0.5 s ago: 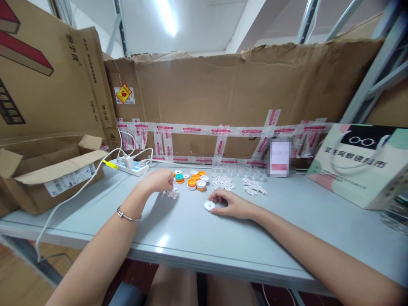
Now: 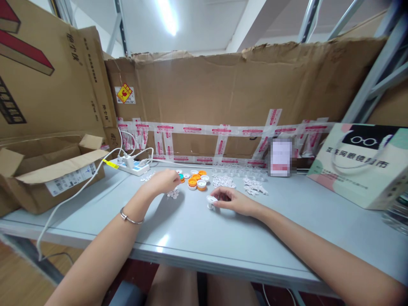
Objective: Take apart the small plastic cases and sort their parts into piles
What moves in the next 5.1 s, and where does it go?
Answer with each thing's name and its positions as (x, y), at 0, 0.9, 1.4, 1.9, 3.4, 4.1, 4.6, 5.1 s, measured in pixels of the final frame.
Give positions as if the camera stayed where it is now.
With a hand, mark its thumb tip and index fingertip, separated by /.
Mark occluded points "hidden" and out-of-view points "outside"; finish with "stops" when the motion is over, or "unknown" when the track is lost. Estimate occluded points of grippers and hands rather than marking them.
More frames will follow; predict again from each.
white round plastic case: (212, 200) (210, 203) (213, 205) (213, 205) (210, 204) (210, 205) (213, 200) (210, 187)
left hand: (177, 182)/(175, 188) (206, 192)/(208, 195) (210, 207)/(211, 207) (211, 204)/(205, 204) (158, 182)/(159, 185) (150, 184)/(151, 188) (161, 178)/(162, 181) (203, 186)/(206, 190)
right hand: (213, 204)/(211, 199) (212, 210)/(210, 202) (212, 212)/(211, 206) (212, 211)/(212, 206) (213, 211)/(210, 204) (214, 212)/(211, 204) (214, 205)/(211, 198) (215, 196)/(210, 187)

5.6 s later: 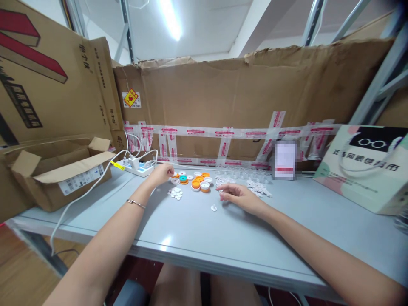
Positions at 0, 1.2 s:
left hand: (172, 175)/(173, 176) (214, 209)/(218, 208)
right hand: (219, 195)/(216, 192) (218, 197)/(220, 201)

